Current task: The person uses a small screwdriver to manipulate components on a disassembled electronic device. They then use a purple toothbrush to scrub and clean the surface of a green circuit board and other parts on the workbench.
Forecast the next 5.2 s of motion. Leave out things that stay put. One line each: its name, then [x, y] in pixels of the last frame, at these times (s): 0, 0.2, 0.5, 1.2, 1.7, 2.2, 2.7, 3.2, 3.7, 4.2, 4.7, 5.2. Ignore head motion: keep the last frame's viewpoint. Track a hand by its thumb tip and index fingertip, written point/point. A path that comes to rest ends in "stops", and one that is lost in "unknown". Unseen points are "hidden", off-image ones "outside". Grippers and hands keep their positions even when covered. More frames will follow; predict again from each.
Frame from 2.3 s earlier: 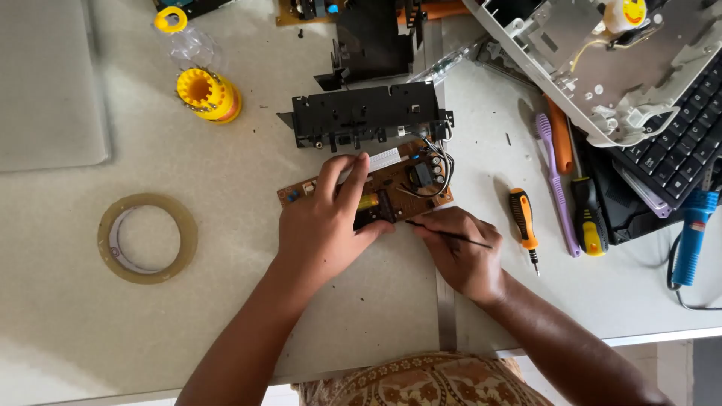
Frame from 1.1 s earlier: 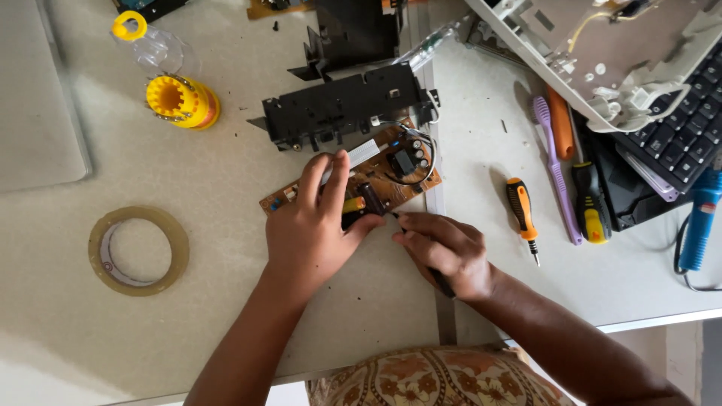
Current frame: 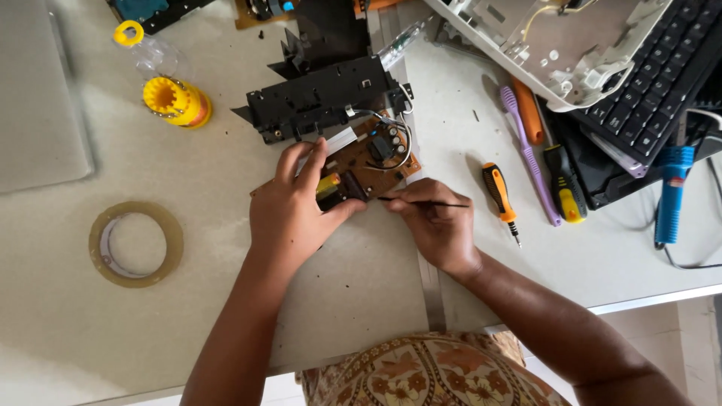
black tweezers: [424, 203] [430, 204] [428, 199] [427, 195] [423, 202] [422, 202] [425, 202] [430, 197] [434, 193] [439, 193] [426, 203] [432, 212]
left hand: [361, 202]/[322, 143] [360, 205]/[326, 142] [365, 204]/[326, 142] [366, 204]/[327, 139] [368, 200]/[327, 139] [366, 204]/[329, 140] [368, 201]/[328, 140] [370, 203]/[331, 140] [374, 204]/[334, 138] [375, 197]/[334, 139] stops
right hand: [387, 199]/[401, 199] [393, 199]/[402, 196] [390, 197]/[402, 194] [393, 193]/[403, 190] [388, 194]/[396, 193] [388, 193]/[398, 193] [392, 191]/[404, 193] [393, 190]/[407, 188] [394, 185]/[406, 183] [403, 190]/[413, 185] [395, 196]/[409, 195] [400, 200]/[411, 203]

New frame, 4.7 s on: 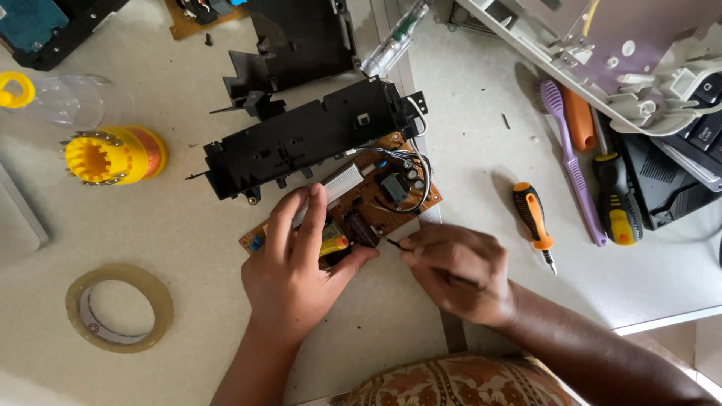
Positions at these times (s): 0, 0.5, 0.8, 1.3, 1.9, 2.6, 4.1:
black tweezers: [441, 268] [449, 279] [447, 278] [451, 266] [455, 265] [440, 271] [418, 284]
left hand: [379, 243]/[319, 190] [376, 244]/[316, 192] [376, 243]/[318, 190] [379, 240]/[322, 185] [378, 239]/[321, 184] [373, 240]/[316, 186] [349, 279]/[312, 213]
right hand: [403, 257]/[420, 259] [408, 263]/[422, 269] [404, 264]/[421, 267] [406, 253]/[422, 253] [409, 253]/[422, 256] [406, 258]/[401, 262] [426, 284]/[394, 278]

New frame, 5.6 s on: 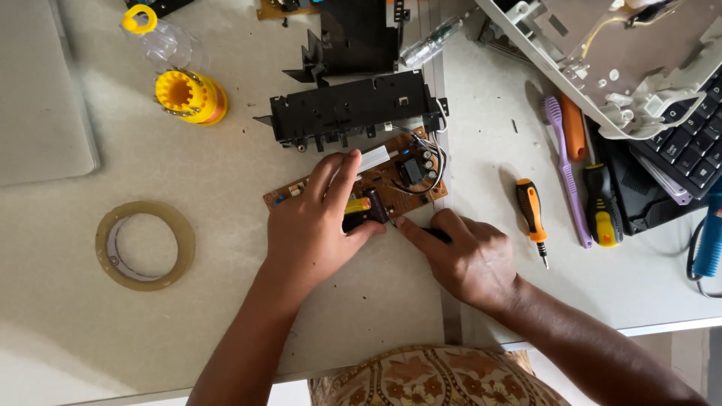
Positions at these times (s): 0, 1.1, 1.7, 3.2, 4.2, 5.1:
black tweezers: [430, 231] [438, 233] [432, 234] [449, 220] [461, 246] [450, 236]
small yellow screwdriver: hidden hidden hidden hidden [322, 208] [347, 225]
left hand: [371, 231]/[358, 154] [376, 227]/[355, 155] [377, 229]/[357, 155] [385, 221]/[351, 187] [351, 205]/[345, 185] [366, 235]/[346, 220]
right hand: [433, 236]/[401, 223] [433, 236]/[407, 226] [438, 237]/[405, 224] [450, 232]/[453, 190] [438, 278]/[453, 223] [453, 237]/[431, 223]

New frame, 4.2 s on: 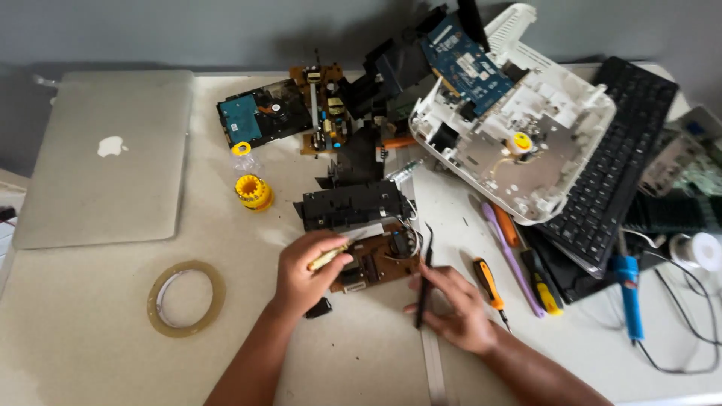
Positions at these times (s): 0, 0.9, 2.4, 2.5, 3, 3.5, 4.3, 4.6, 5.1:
small yellow screwdriver: [331, 256] [347, 270] [352, 275] [353, 272] [354, 277] stops
left hand: [350, 256]/[347, 239] [359, 277]/[346, 268] [364, 265]/[363, 263] [363, 266]/[363, 264] [369, 268]/[370, 270] [373, 269]/[371, 275] [373, 267]/[373, 267] [374, 270]/[373, 266] [377, 273]/[369, 266]
right hand: [412, 311]/[418, 264] [419, 276]/[405, 269] [420, 271]/[414, 268] [421, 270]/[414, 267] [418, 274]/[412, 271] [416, 277]/[415, 270] [429, 287]/[426, 284] [419, 292]/[417, 288] [428, 274]/[425, 269]

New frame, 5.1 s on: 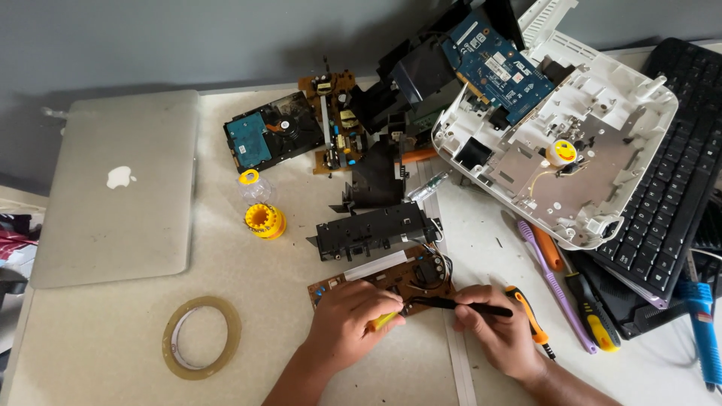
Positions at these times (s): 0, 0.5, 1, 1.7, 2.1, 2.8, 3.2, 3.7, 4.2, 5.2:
black tweezers: [460, 306] [467, 313] [456, 315] [456, 304] [468, 317] [477, 298] [457, 303] [440, 307] [437, 309] [434, 310]
left hand: [405, 314]/[397, 308] [403, 316]/[395, 311] [404, 318]/[392, 313] [404, 319]/[391, 316] [400, 313]/[391, 307] [392, 305]/[395, 299] [389, 304]/[395, 299] [382, 304]/[398, 309] [386, 300]/[400, 304] [389, 296]/[404, 293]
right hand: [463, 309]/[458, 303] [471, 315]/[464, 308] [456, 318]/[453, 313] [457, 311]/[452, 300] [470, 321]/[466, 314] [478, 304]/[467, 294] [450, 311]/[443, 295] [438, 315]/[428, 308] [442, 311]/[428, 305] [449, 315]/[426, 311]

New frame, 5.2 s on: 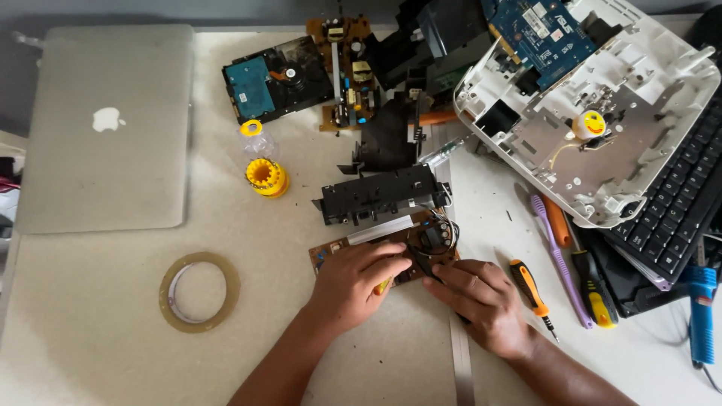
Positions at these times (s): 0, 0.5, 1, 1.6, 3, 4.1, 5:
black tweezers: [437, 281] [437, 286] [441, 284] [440, 282] [443, 268] [443, 268] [477, 278]
left hand: [391, 264]/[408, 262] [393, 267]/[409, 265] [393, 269]/[409, 263] [390, 265]/[408, 263] [372, 262]/[402, 257] [370, 263]/[403, 257] [396, 263]/[407, 259]
right hand: [451, 286]/[429, 281] [445, 286]/[428, 278] [449, 286]/[429, 276] [444, 287]/[429, 273] [452, 281]/[437, 269] [451, 278]/[438, 268] [493, 293]/[477, 272]

